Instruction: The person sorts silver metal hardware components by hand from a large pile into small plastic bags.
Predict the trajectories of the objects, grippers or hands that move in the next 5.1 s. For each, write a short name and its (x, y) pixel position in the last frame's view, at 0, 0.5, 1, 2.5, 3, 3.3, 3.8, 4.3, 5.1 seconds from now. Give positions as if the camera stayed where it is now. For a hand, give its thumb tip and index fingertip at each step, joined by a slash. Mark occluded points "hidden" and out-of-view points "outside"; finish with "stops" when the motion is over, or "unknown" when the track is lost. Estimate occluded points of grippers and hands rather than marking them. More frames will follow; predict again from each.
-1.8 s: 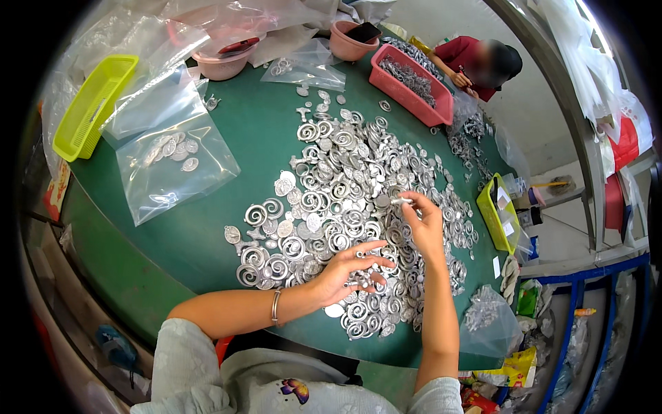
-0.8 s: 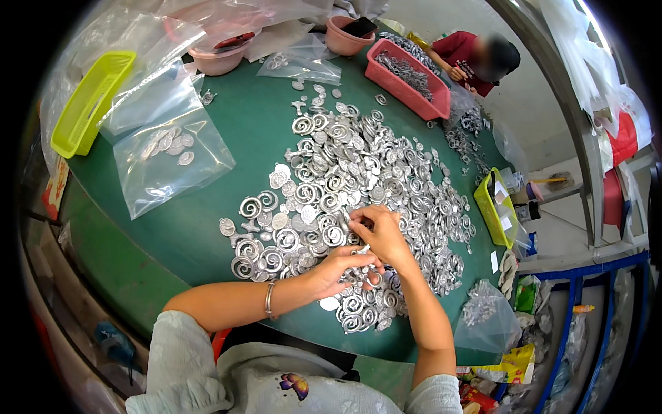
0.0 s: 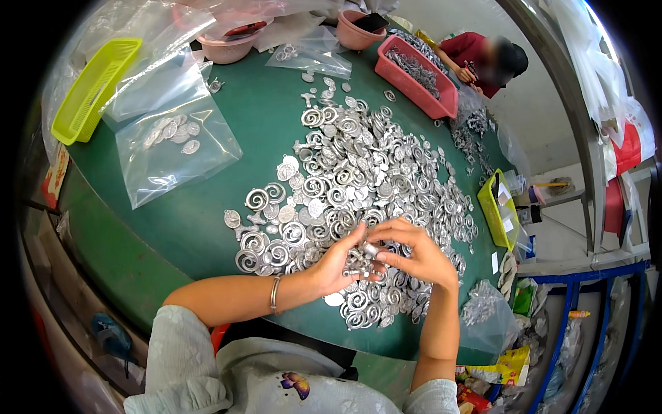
left hand: (365, 228)/(384, 238) (380, 249)/(388, 252) (381, 250)/(391, 251) (364, 223)/(385, 230) (375, 240)/(385, 239) (378, 241)/(391, 235) (375, 236)/(389, 239) (377, 238)/(392, 243) (372, 244)/(387, 249)
right hand: (384, 242)/(378, 234) (355, 186)/(352, 165) (399, 164)/(399, 153) (390, 242)/(390, 237) (361, 178)/(362, 168) (391, 194)/(396, 192) (350, 177)/(352, 163) (373, 196)/(376, 188) (412, 244)/(417, 232)

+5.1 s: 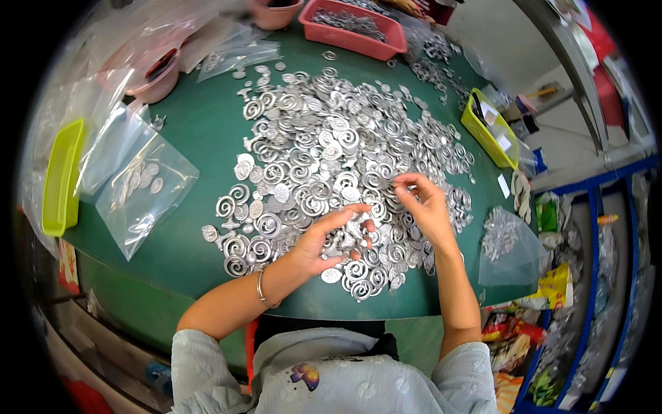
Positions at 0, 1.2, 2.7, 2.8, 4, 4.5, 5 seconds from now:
handful of small silver metal parts: (346, 238) (481, 290) hidden hidden hidden hidden hidden
left hand: (346, 210)/(367, 209) (498, 273)/(497, 274) (378, 169)/(382, 146) (374, 171)/(380, 148) (315, 212)/(340, 198) (283, 235)/(299, 210) (335, 197)/(337, 186)
right hand: (393, 195)/(395, 180) (498, 274)/(507, 274) (388, 181)/(405, 155) (383, 185)/(401, 158) (396, 252)/(397, 228) (410, 175)/(412, 173) (354, 194)/(354, 184)

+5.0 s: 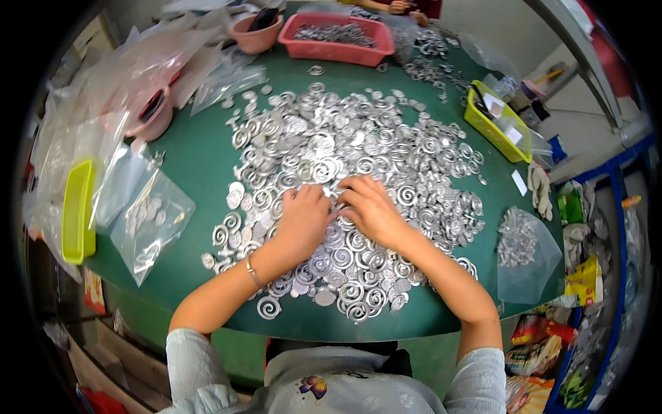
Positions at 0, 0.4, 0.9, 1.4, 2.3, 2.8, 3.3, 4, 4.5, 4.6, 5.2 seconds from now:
small bunch of silver metal parts: hidden (440, 197) (446, 184) (452, 172) hidden hidden hidden hidden hidden (309, 219) (344, 144)
left hand: (328, 217)/(329, 206) (318, 175)/(320, 146) (308, 179)/(314, 155) (291, 135)/(286, 120) (291, 234)/(291, 207) (299, 236)/(292, 210) (256, 206)/(254, 178) (236, 202)/(238, 190) (269, 214)/(264, 192) (258, 203)/(246, 179) (267, 205)/(256, 180)
right hand: (347, 212)/(345, 202) (443, 202)/(441, 194) (445, 194)/(451, 196) (452, 156)/(448, 164) (358, 108)/(354, 103) (298, 150)/(299, 133) (318, 157)/(320, 149) (274, 182)/(272, 179) (277, 176)/(263, 199) (290, 170)/(274, 190) (336, 128)/(327, 121)

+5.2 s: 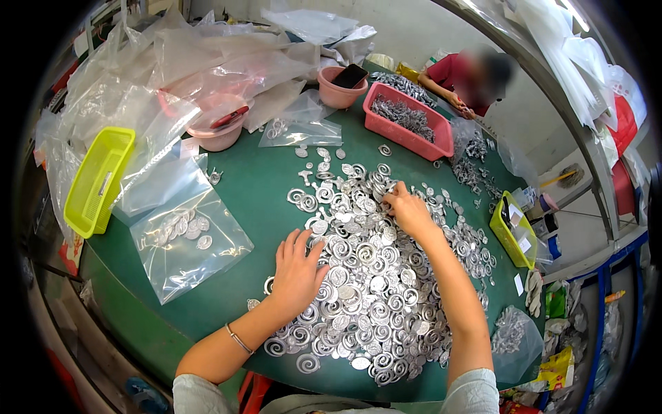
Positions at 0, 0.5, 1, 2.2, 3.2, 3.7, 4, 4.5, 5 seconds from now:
small bunch of silver metal parts: (408, 235) (430, 197) (406, 172) hidden (487, 360) hidden hidden hidden hidden
left hand: (324, 267)/(322, 242) (322, 268)/(317, 245) (323, 267)/(321, 245) (317, 260)/(315, 239) (313, 250)/(315, 231) (323, 251)/(317, 231) (333, 247)/(327, 231) (313, 254)/(310, 231) (311, 259)/(304, 228)
right hand: (394, 212)/(388, 203) (438, 176)/(427, 178) (398, 170)/(404, 178) (385, 181)/(396, 185) (502, 341)/(495, 337) unknown

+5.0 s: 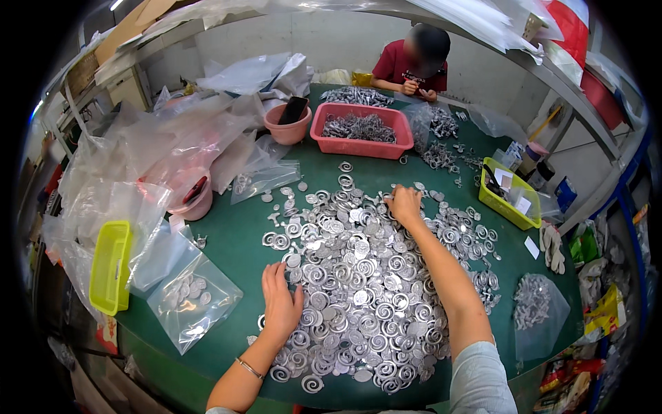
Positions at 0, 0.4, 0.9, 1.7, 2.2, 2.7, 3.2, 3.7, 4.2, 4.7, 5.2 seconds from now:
small bunch of silver metal parts: hidden hidden hidden hidden hidden hidden (415, 193) (414, 196) (413, 200) (402, 196) (389, 191)
right hand: (388, 201)/(395, 192) (380, 194)/(384, 191) (368, 202)/(375, 200) (383, 196)/(389, 186) (395, 199)/(393, 196) (393, 201)/(399, 197) (416, 182)/(410, 180) (402, 222)/(400, 215) (404, 185)/(404, 189) (386, 204)/(397, 197) (384, 174)/(378, 179)

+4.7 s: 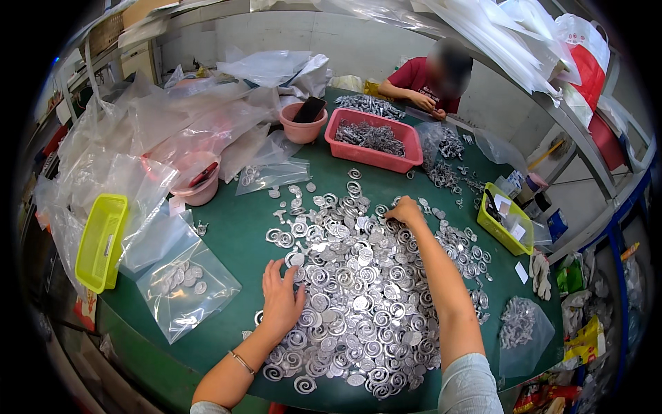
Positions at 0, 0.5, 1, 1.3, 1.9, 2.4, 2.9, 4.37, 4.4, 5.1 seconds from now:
small bunch of silver metal parts: (406, 209) (395, 204) (386, 203) (392, 209) (437, 224) (531, 370) hidden hidden hidden hidden
left hand: (304, 288)/(297, 268) (304, 287)/(298, 268) (303, 288)/(296, 269) (305, 286)/(298, 267) (305, 283)/(299, 263) (290, 276)/(285, 258) (287, 272)/(283, 256) (286, 276)/(282, 261) unknown
right hand: (388, 216)/(400, 210) (393, 187)/(386, 190) (371, 207)/(371, 205) (380, 212)/(383, 207) (419, 222)/(419, 227) (522, 363)/(519, 365) (522, 324)/(532, 313) (533, 349)/(538, 344) (530, 349)/(535, 343) (446, 350)/(459, 333)

